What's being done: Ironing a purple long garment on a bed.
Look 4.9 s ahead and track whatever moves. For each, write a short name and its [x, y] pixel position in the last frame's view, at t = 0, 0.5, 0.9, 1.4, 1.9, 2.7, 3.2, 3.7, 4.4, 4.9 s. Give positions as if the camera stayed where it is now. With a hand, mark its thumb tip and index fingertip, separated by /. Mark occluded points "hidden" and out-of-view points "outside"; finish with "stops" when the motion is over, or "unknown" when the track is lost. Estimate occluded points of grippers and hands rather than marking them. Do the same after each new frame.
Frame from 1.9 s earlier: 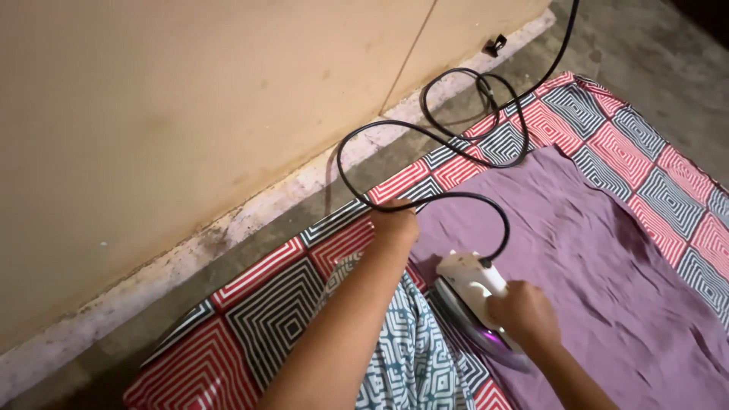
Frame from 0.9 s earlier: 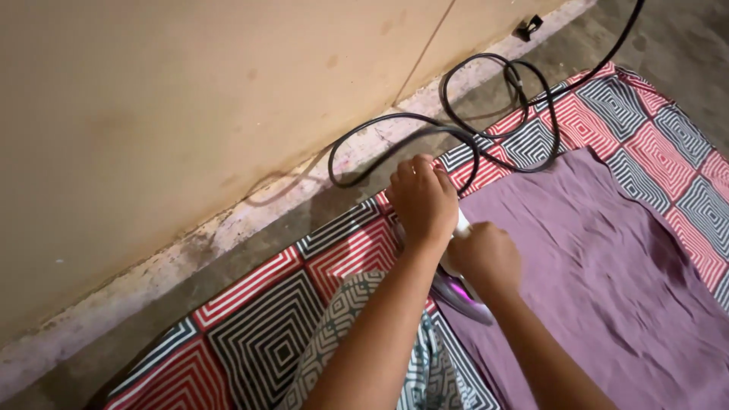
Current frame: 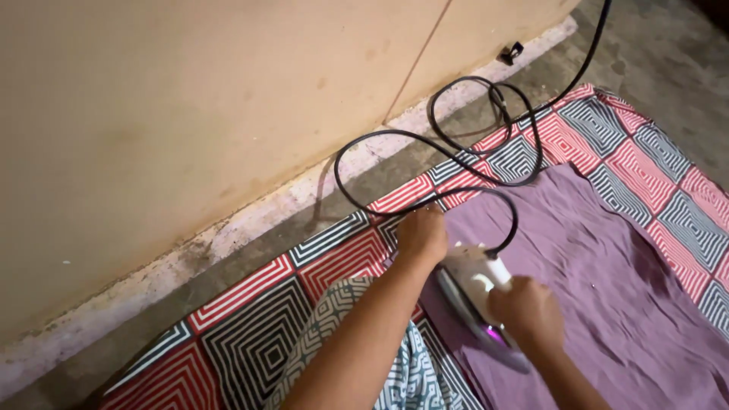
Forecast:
white and purple electric iron: [484, 303] [497, 273] [497, 272] [497, 272] [495, 272] [497, 270] [500, 275] [500, 277] [496, 279] [502, 280]
left hand: [436, 221]/[434, 213] [440, 222]/[437, 216] [443, 224]/[438, 216] [447, 227]/[440, 218] [449, 229]/[440, 216] [447, 227]/[439, 218] [449, 230]/[442, 222] [451, 231]/[443, 220] [446, 234]/[439, 223] [442, 231]/[441, 218]
right hand: [497, 292]/[507, 295] [501, 265]/[510, 263] [492, 268]/[513, 271] [493, 271]/[515, 273] [491, 265]/[515, 280] [492, 272]/[519, 279] [499, 284]/[519, 271] [498, 285]/[519, 272] [493, 280]/[518, 279] [507, 272]/[518, 275]

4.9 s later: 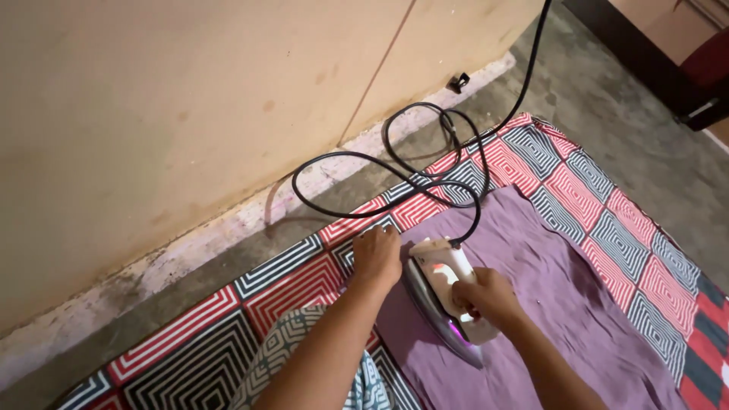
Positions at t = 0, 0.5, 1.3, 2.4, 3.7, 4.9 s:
white and purple electric iron: [449, 298] [463, 257] [455, 292] outside [541, 401] outside
left hand: [391, 251]/[390, 238] [394, 247]/[387, 237] [394, 247]/[391, 240] [425, 322]/[436, 307] [457, 332]/[483, 301] [478, 345]/[512, 317]
right hand: [453, 291]/[463, 293] [476, 240]/[483, 244] [469, 274]/[476, 280] outside outside/[550, 392] [535, 408]/[543, 406]

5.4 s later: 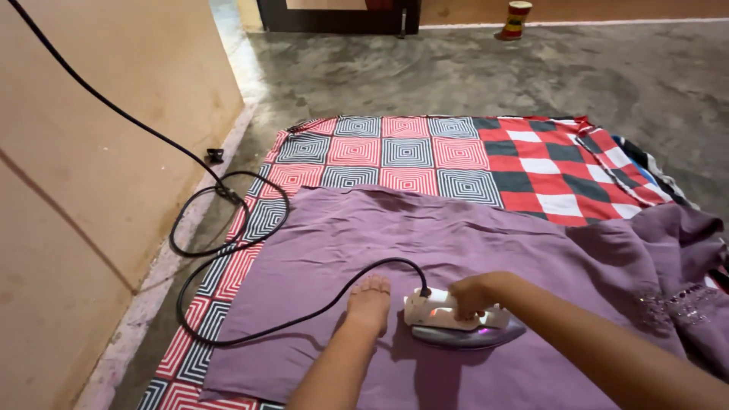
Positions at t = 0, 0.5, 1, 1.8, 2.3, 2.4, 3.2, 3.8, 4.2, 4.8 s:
white and purple electric iron: [460, 320] [515, 326] [566, 325] [554, 292] [548, 356] [547, 363] [568, 316] [517, 263] [509, 243] [514, 213]
left hand: [378, 321]/[383, 275] [418, 338]/[417, 281] [431, 329]/[428, 284] [464, 319]/[466, 277] [469, 327]/[460, 276] [465, 320]/[465, 278] [472, 288]/[472, 246] [460, 275]/[457, 244] [456, 276]/[453, 225] [461, 239]/[447, 202]
right hand: [463, 320]/[469, 318] [520, 331]/[525, 323] [555, 326]/[578, 316] [560, 282]/[567, 283] [562, 355]/[568, 349] [562, 362]/[568, 355] [573, 305]/[585, 306] [516, 246]/[527, 248] [512, 227]/[520, 227] [520, 202]/[527, 201]

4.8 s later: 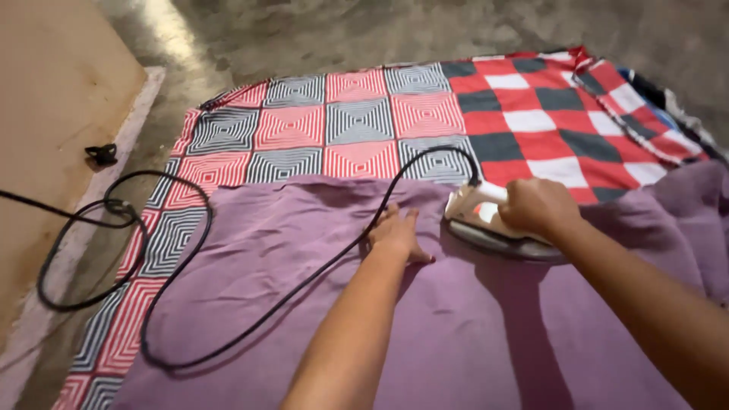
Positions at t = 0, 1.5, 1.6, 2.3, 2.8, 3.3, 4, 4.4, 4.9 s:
white and purple electric iron: [501, 222] [451, 298] [451, 297] [510, 342] [571, 336] [538, 269] [543, 213] [537, 210] [511, 210]
left hand: [433, 263]/[411, 209] [368, 255]/[373, 236] [369, 258]/[379, 239] [435, 281]/[436, 274] [442, 282]/[443, 270] [453, 249]/[454, 223] [448, 285]/[438, 202] [439, 224]/[425, 195] [418, 211]/[406, 187]
right hand: [508, 207]/[517, 204] [467, 288]/[466, 275] [466, 284]/[466, 272] [533, 335]/[533, 323] [587, 328]/[591, 319] [552, 254]/[559, 252] [552, 203]/[561, 198] [546, 201]/[556, 195] [518, 201]/[531, 197]

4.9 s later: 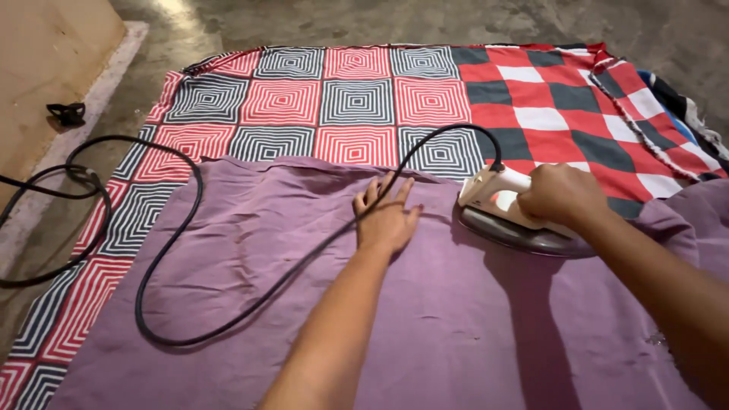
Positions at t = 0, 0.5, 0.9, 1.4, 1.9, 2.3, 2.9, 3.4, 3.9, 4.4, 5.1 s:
white and purple electric iron: [519, 212] [470, 211] [450, 201] [388, 186] [440, 199] [462, 204] [388, 181] [454, 201] [388, 252] [356, 275] [404, 249]
left hand: [417, 206]/[405, 178] [381, 198]/[372, 170] [360, 192]/[358, 168] [320, 182]/[320, 159] [341, 185]/[344, 170] [331, 193]/[335, 165] [314, 175]/[297, 154] [349, 182]/[324, 157] [286, 251]/[261, 221] [252, 265]/[226, 241] [315, 165]/[325, 180]
right hand: [529, 203]/[542, 199] [479, 195]/[487, 191] [460, 186]/[464, 184] [395, 172]/[403, 168] [452, 184]/[460, 181] [475, 193]/[484, 188] [393, 169]/[405, 164] [463, 190]/[474, 186] [393, 239]/[403, 232] [364, 262]/[373, 255] [414, 236]/[421, 228]

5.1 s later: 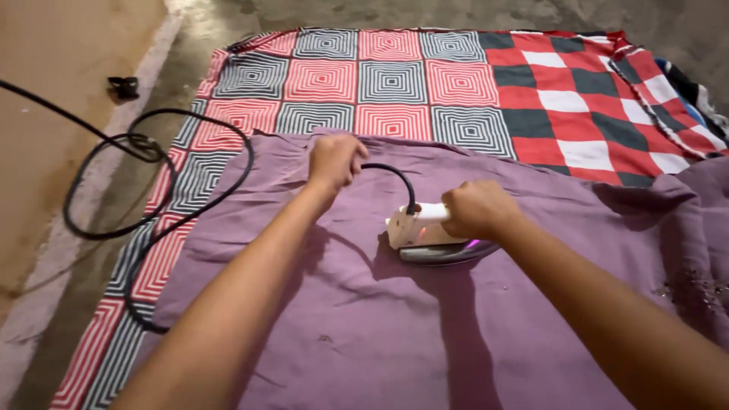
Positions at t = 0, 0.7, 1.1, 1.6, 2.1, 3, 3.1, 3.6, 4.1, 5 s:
white and purple electric iron: [439, 233] [446, 209] [438, 196] [439, 184] [433, 187] [377, 158] [367, 157] [336, 149] [358, 198] [286, 153]
long purple garment: [439, 279] [439, 279] [419, 253] [412, 247] [409, 243] [366, 240] [365, 238] [355, 238] [367, 251] [327, 245]
left hand: [357, 150]/[365, 165] [374, 147]/[373, 140] [388, 149]/[386, 139] [397, 162]/[395, 153] [390, 161]/[375, 160] [239, 145]/[240, 138] [225, 143]/[226, 135] [265, 142]/[264, 137] [228, 137]/[222, 135] [231, 181]/[196, 174]
right hand: [449, 221]/[456, 215] [456, 194]/[461, 189] [449, 180]/[453, 177] [447, 169]/[452, 168] [441, 171]/[448, 170] [385, 142]/[391, 141] [375, 142]/[381, 141] [342, 136]/[350, 135] [358, 183]/[373, 179] [286, 136]/[297, 134]

